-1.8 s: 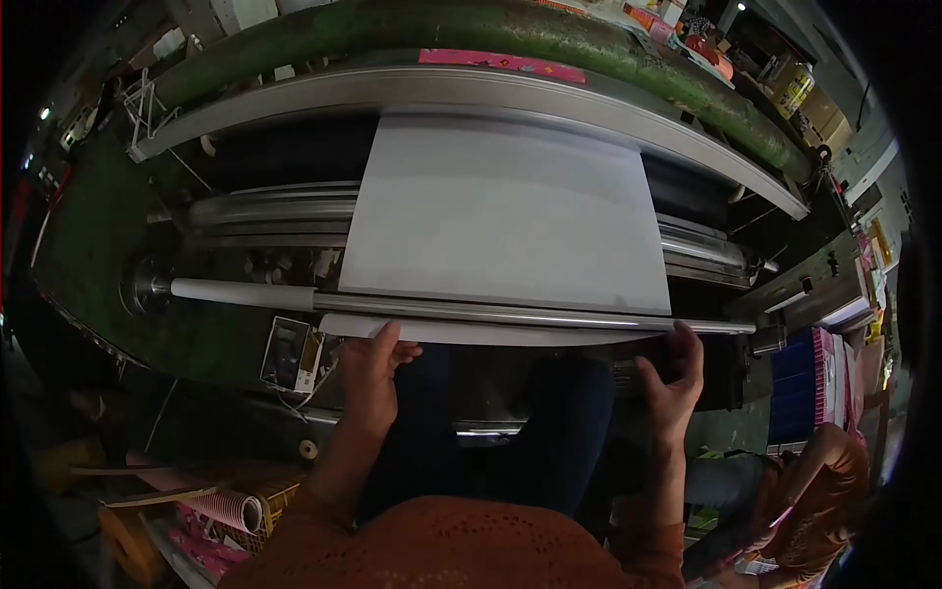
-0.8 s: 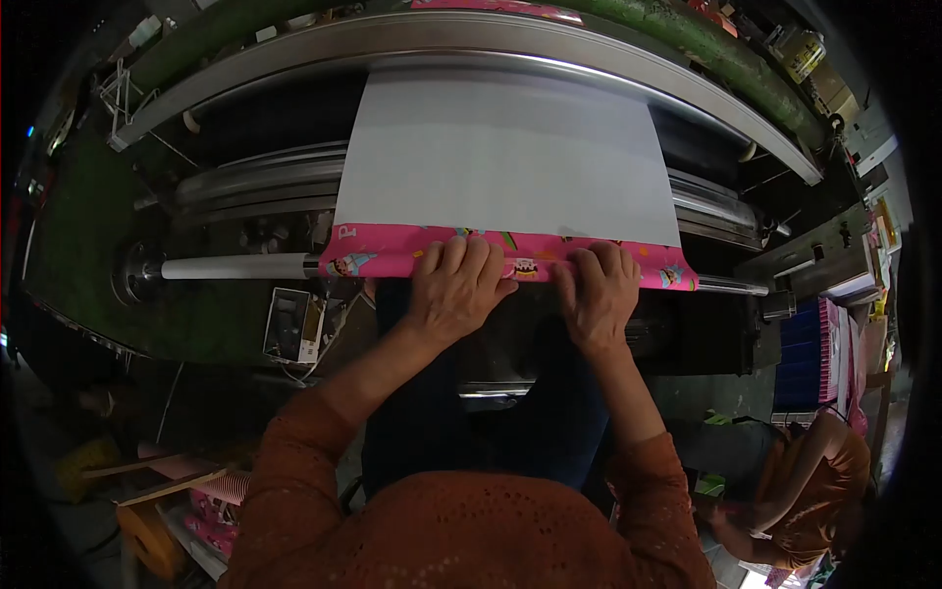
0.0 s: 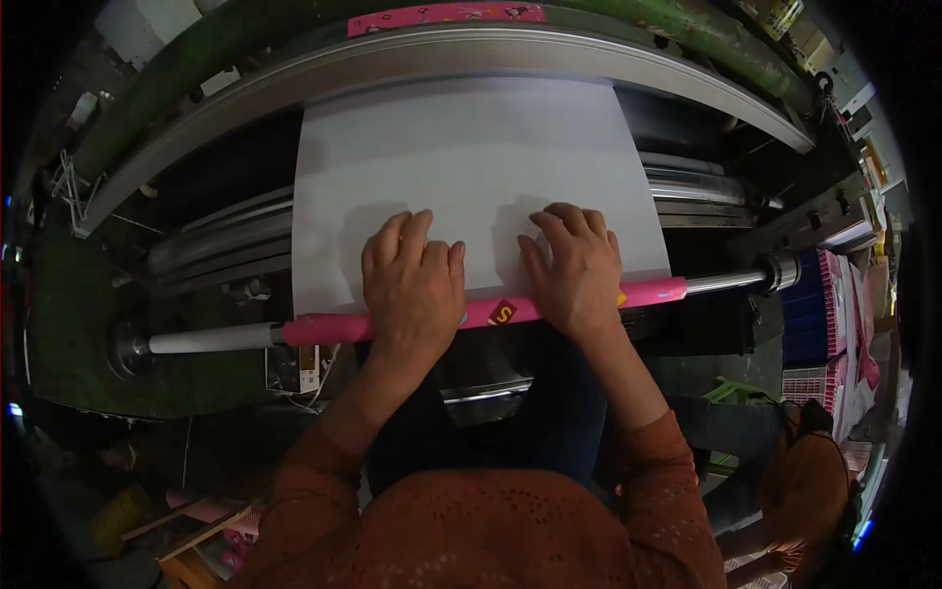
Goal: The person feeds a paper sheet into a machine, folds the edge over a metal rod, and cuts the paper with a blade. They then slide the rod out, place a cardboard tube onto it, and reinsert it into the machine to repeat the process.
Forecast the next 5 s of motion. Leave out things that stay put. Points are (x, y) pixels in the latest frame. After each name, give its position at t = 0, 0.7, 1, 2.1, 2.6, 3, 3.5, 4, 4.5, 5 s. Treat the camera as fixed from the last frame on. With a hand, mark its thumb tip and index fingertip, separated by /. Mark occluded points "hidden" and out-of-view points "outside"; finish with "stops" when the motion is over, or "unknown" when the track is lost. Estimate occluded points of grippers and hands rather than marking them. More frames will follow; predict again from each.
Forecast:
white-backed wrapping paper sheet: (471, 191) (473, 189) (479, 180) (474, 163) stops
pink wrapping paper roll: (493, 312) (493, 300) (492, 297) (487, 287) (487, 287) (487, 287) (487, 287) (450, 315) (519, 310) (721, 293)
small flat metal blade: hidden hidden hidden (476, 378) (432, 341) (389, 303) (330, 249) (470, 310) (571, 354) (631, 380)
long metal winding rod: (464, 315) (469, 298) (465, 291) (454, 271) stops
left hand: (464, 267)/(451, 250) (498, 289)/(488, 249) (489, 312)/(490, 291) (461, 384)/(464, 373) (452, 375)/(443, 367) (454, 376)/(447, 369) (447, 376)/(439, 362) (407, 345)/(373, 316) (376, 337)/(367, 309) (634, 292)/(635, 283)
right hand: (529, 239)/(543, 237) (522, 194)/(554, 145) (531, 265)/(552, 223) (484, 391)/(486, 382) (527, 383)/(526, 375) (528, 387)/(527, 381) (357, 250)/(357, 245) (309, 246)/(307, 242) (670, 220)/(668, 217) (636, 383)/(638, 382)

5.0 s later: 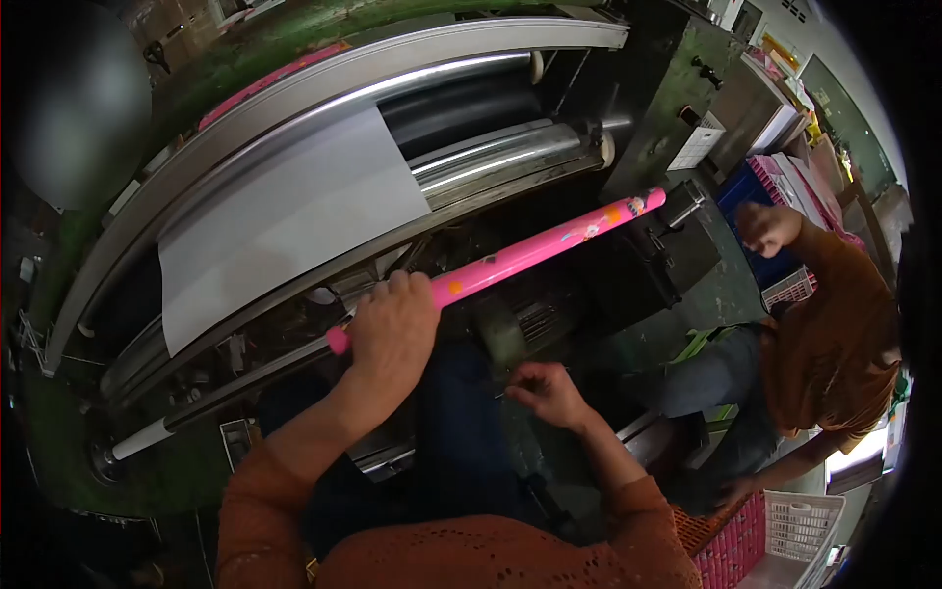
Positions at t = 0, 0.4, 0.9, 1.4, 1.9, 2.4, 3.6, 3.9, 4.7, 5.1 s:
white-backed wrapping paper sheet: (287, 221) (287, 221) (287, 221) (289, 253) (273, 278) (259, 275) (269, 267) (270, 270) (273, 273) (277, 267)
pink wrapping paper roll: (500, 265) (625, 207) (746, 442) (746, 442) (746, 442) hidden hidden hidden hidden hidden
pink wrapping paper roll: hidden hidden hidden hidden hidden (249, 374) (284, 364) (286, 366) stops
small flat metal blade: (500, 393) (542, 392) (337, 121) hidden hidden hidden hidden hidden hidden hidden
long metal winding rod: (405, 306) (405, 306) (405, 306) (405, 306) (405, 306) (405, 306) (229, 391) (230, 388) (266, 374) (282, 371)
left hand: (426, 305)/(416, 297) (583, 226)/(578, 225) (348, 386)/(350, 387) (219, 392)/(226, 384) (195, 430)/(211, 429) (161, 409)/(174, 401) (276, 371)/(254, 370) (257, 359)/(251, 369) (252, 375)/(230, 350) (259, 364)/(231, 334)
right hand: (507, 395)/(511, 393) (551, 400)/(553, 402) (353, 137)/(365, 152) (327, 400)/(336, 402) (424, 337)/(432, 324) (356, 311)/(346, 291) (283, 354)/(300, 343) (287, 338)/(301, 338) (262, 246)/(261, 220) (267, 295)/(266, 245)

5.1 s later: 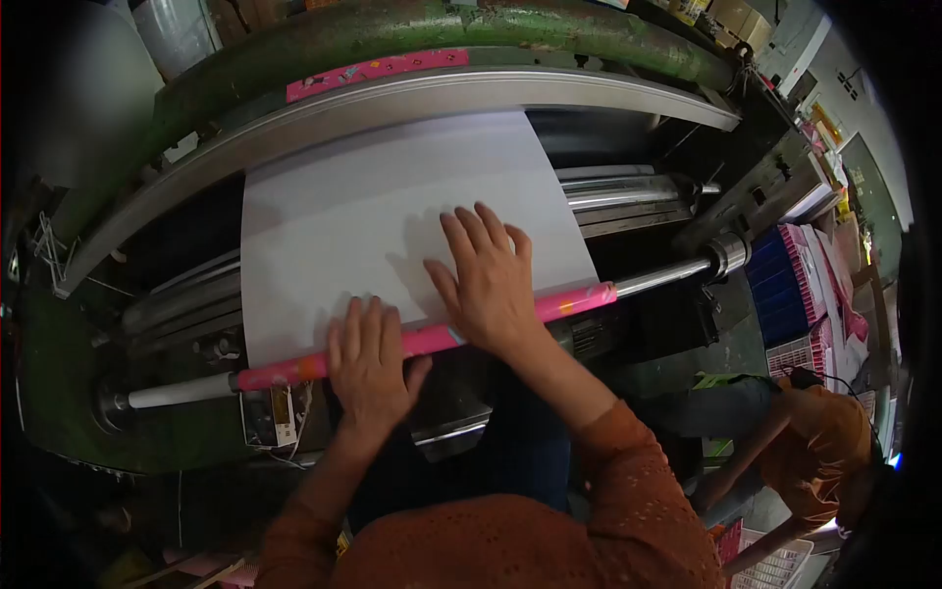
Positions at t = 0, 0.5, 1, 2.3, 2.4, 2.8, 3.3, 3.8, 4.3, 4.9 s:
white-backed wrapping paper sheet: (405, 236) (395, 206) stops
pink wrapping paper roll: (430, 340) (392, 333) (392, 333) (392, 333) (392, 333) (392, 333) (373, 346) (377, 350) (379, 352) (549, 310)
small flat metal blade: hidden hidden hidden (372, 408) (383, 420) (357, 369) (325, 296) (250, 303) (427, 272) (678, 243)
long metal winding rod: (418, 343) (279, 374) stops
left hand: (406, 333)/(379, 295) (417, 424)/(412, 410) (392, 407)/(385, 408) (389, 417)/(391, 410) (390, 438)/(398, 433) (392, 415)/(380, 403) (380, 374)/(327, 341) (352, 368)/(330, 357) (351, 375)/(330, 356) (433, 349)/(428, 330)
right hand: (435, 264)/(450, 214) (478, 207)/(483, 183) (438, 65)/(443, 87) (379, 363)/(390, 365) (392, 361)/(404, 363) (417, 327)/(429, 329) (342, 298)/(352, 300) (263, 298)/(263, 292) (263, 299)/(262, 297) (689, 258)/(692, 255)

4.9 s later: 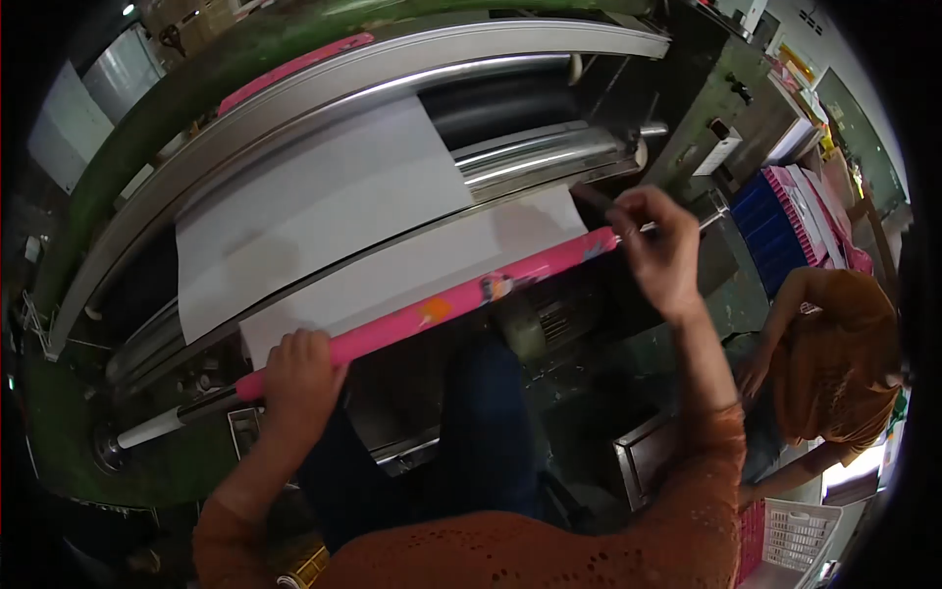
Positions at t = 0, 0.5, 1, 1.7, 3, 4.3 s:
white-backed wrapping paper sheet: (316, 214) (316, 214) (316, 214) (315, 269) (303, 246) (315, 244)
pink wrapping paper roll: (442, 308) (678, 206) (784, 348) hidden hidden hidden
small flat metal blade: (593, 197) (607, 239) (616, 272) hidden hidden hidden
long metal winding rod: (412, 320) (412, 320) (412, 320) (412, 320) (267, 374) (291, 367)
left hand: (339, 365)/(323, 346) (649, 209)/(644, 209) (551, 389)/(547, 379) (244, 425)/(254, 427) (314, 374)/(280, 357) (287, 334)/(258, 304)
right hand: (612, 213)/(616, 208) (612, 396)/(615, 398) (622, 293)/(623, 299) (371, 414)/(383, 424) (319, 349)/(327, 338) (311, 281)/(310, 249)

